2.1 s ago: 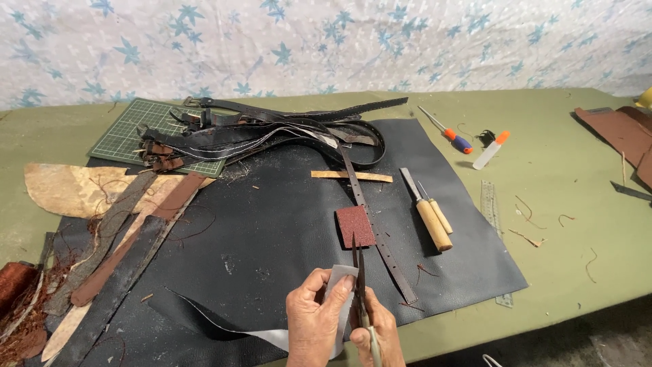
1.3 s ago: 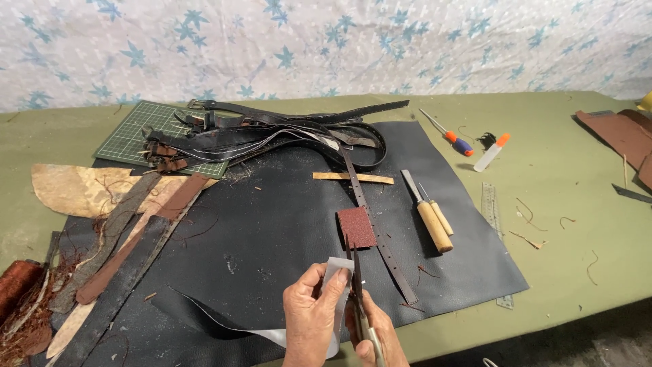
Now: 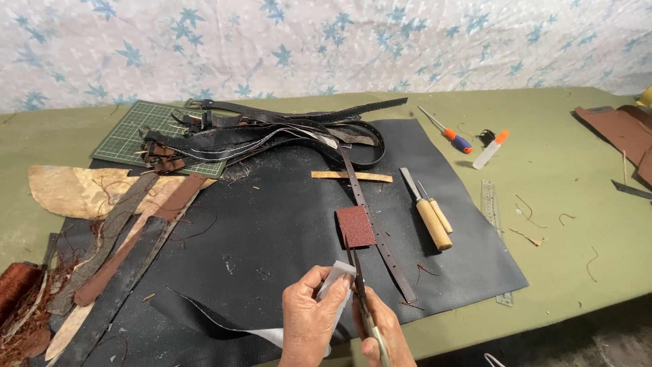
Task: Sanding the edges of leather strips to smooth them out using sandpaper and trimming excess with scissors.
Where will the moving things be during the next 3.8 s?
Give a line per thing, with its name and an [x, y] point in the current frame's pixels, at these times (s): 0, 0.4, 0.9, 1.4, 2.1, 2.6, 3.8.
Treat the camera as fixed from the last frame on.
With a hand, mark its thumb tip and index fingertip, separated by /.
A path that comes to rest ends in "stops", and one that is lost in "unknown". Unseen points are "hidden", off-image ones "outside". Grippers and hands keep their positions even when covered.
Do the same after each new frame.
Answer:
metal scissors with pale handles: [365, 314] [366, 313] [366, 316] [367, 314] [371, 315] [362, 316] [380, 316]
black leather strip with grey backing: [270, 335] [269, 336] [268, 338] [269, 339] [258, 331] [256, 331] [281, 347]
left hand: [348, 278]/[351, 283] [349, 278]/[353, 284] [348, 274]/[351, 281] [348, 276]/[350, 281] [349, 272]/[353, 279] [339, 266]/[340, 273] [331, 273]/[334, 279]
right hand: [371, 345]/[343, 284] [369, 342]/[344, 291] [372, 344]/[340, 292] [366, 339]/[341, 297] [385, 345]/[339, 288] [371, 341]/[333, 296] [395, 343]/[353, 294]

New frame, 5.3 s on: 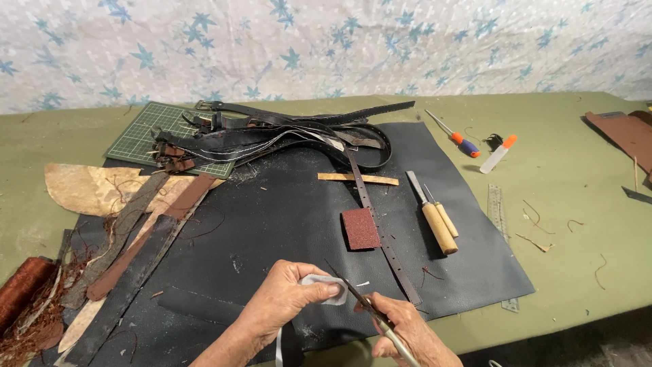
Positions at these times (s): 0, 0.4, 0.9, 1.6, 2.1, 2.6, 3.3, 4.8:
metal scissors with pale handles: [381, 322] [377, 317] [376, 315] [377, 319] [380, 317] [388, 295] [400, 278] [402, 254]
black leather strip with grey backing: [283, 345] [287, 347] [292, 347] [293, 348] [292, 348] [292, 341] [291, 272] [212, 187]
left hand: [342, 287]/[341, 290] [341, 283]/[344, 286] [345, 283]/[343, 289] [349, 288]/[348, 292] [355, 291]/[352, 295] [340, 269]/[341, 274] [303, 215]/[309, 211] [67, 35]/[72, 54]
right hand: [378, 353]/[356, 313] [368, 354]/[351, 298] [376, 346]/[348, 302] [375, 342]/[347, 290] [383, 353]/[351, 298] [387, 312]/[360, 290] [380, 276]/[391, 265] [316, 300]/[312, 287]

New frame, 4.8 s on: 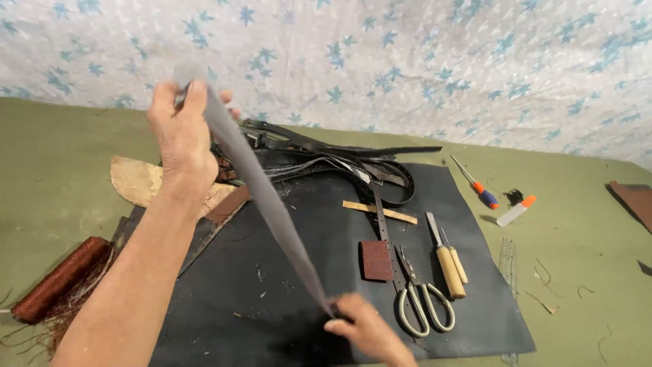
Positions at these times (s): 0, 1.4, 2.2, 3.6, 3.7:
black leather strip with grey backing: [267, 202] [215, 190] [148, 163] [313, 222] [303, 226]
left hand: [197, 79]/[196, 92] [198, 81]/[203, 89] [81, 8]/[91, 5] [265, 123]/[262, 131] [256, 128]/[249, 133]
right hand: [332, 314]/[329, 302] [308, 307]/[301, 274] [230, 260]/[221, 247] [341, 303]/[343, 306] [355, 312]/[352, 302]

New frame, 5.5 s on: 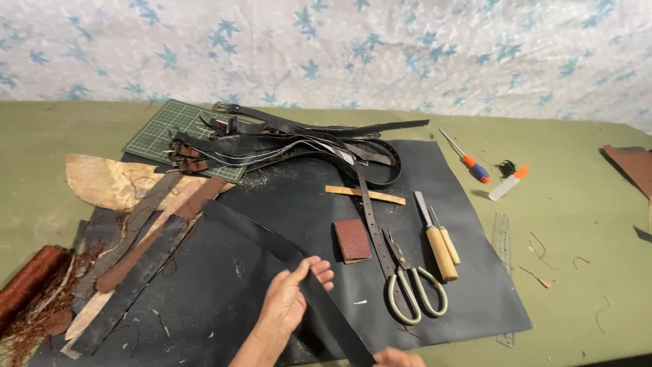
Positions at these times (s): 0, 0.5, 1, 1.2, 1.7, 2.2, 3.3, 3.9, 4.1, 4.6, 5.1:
black leather strip with grey backing: [310, 285] [285, 294] [283, 275] [282, 280] [285, 284] [293, 262] [295, 285] [301, 284] [300, 285] [304, 296] [319, 245]
folded reddish-brown sandpaper: [352, 241] [352, 241] [352, 241] [352, 241] [352, 241] [352, 241] [360, 225] [353, 230] [357, 228] [318, 221] [474, 146]
left hand: [307, 259]/[320, 260] [248, 229]/[254, 221] [191, 208]/[199, 199] [184, 211]/[194, 202] [201, 210]/[207, 202] [207, 186]/[216, 178] [252, 219]/[259, 213] [281, 193]/[289, 207] [282, 193]/[291, 205] [305, 225]/[305, 236] [284, 296]/[283, 292]

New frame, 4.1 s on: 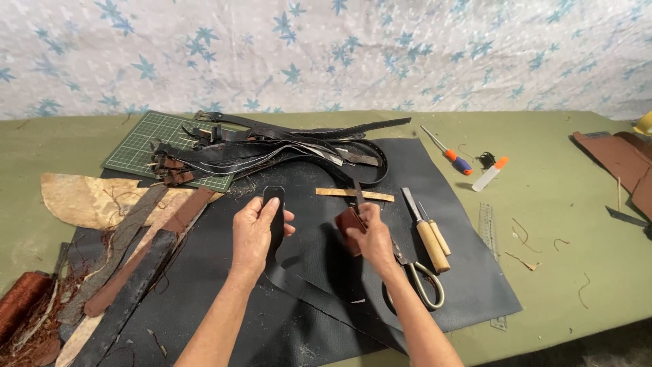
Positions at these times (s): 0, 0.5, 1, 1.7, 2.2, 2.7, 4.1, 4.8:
black leather strip with grey backing: [301, 288] [304, 300] [317, 247] [268, 282] [260, 290] [261, 286] [289, 282] [316, 254]
folded reddish-brown sandpaper: [350, 228] [314, 224] [458, 141] [330, 243] [330, 251] [341, 248] [341, 247] [287, 286]
left hand: [276, 198]/[285, 209] [300, 229]/[301, 239] [286, 301]/[284, 297] [235, 303]/[219, 315] [215, 312]/[208, 309] [217, 307]/[223, 317] [269, 291]/[267, 296] [251, 291]/[253, 299]
right hand: [346, 234]/[361, 211] [314, 217]/[312, 206] [465, 133]/[470, 130] [327, 234]/[331, 230] [326, 244]/[323, 241] [338, 239]/[351, 242] [338, 237]/[355, 241] [283, 281]/[295, 278]

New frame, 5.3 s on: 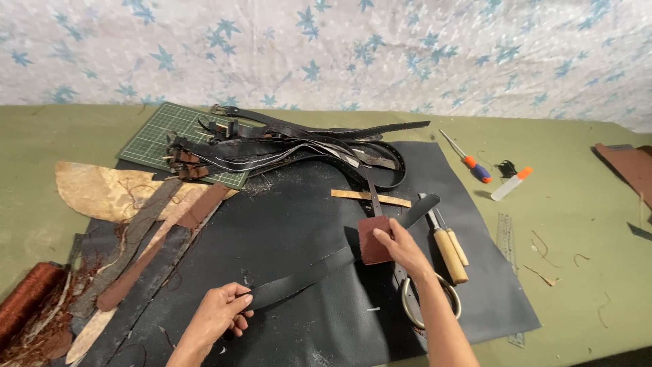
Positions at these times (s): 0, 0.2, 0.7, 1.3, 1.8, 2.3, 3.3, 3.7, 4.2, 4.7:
black leather strip with grey backing: [321, 269] [317, 270] [325, 221] [337, 259] [308, 275] [285, 281] [282, 294] [275, 300] [270, 305] [270, 306]
folded reddish-brown sandpaper: [375, 241] [372, 241] [380, 218] [272, 294] [326, 263] [375, 260] [327, 280] [333, 277] [339, 276] [403, 237]
left hand: [250, 296]/[255, 299] [240, 300]/[247, 298] [226, 272]/[244, 265] [238, 302]/[239, 301] [230, 307]/[230, 313] [174, 324]/[175, 327] [274, 288]/[276, 295] [265, 291]/[264, 304] [259, 296]/[258, 309] [255, 300]/[255, 314]
right hand: [376, 229]/[379, 236] [373, 229]/[369, 230] [387, 215]/[385, 212] [271, 287]/[279, 286] [327, 258]/[317, 254] [375, 250]/[391, 259] [325, 272]/[336, 273] [333, 267]/[328, 265] [338, 268]/[335, 264] [406, 228]/[416, 240]

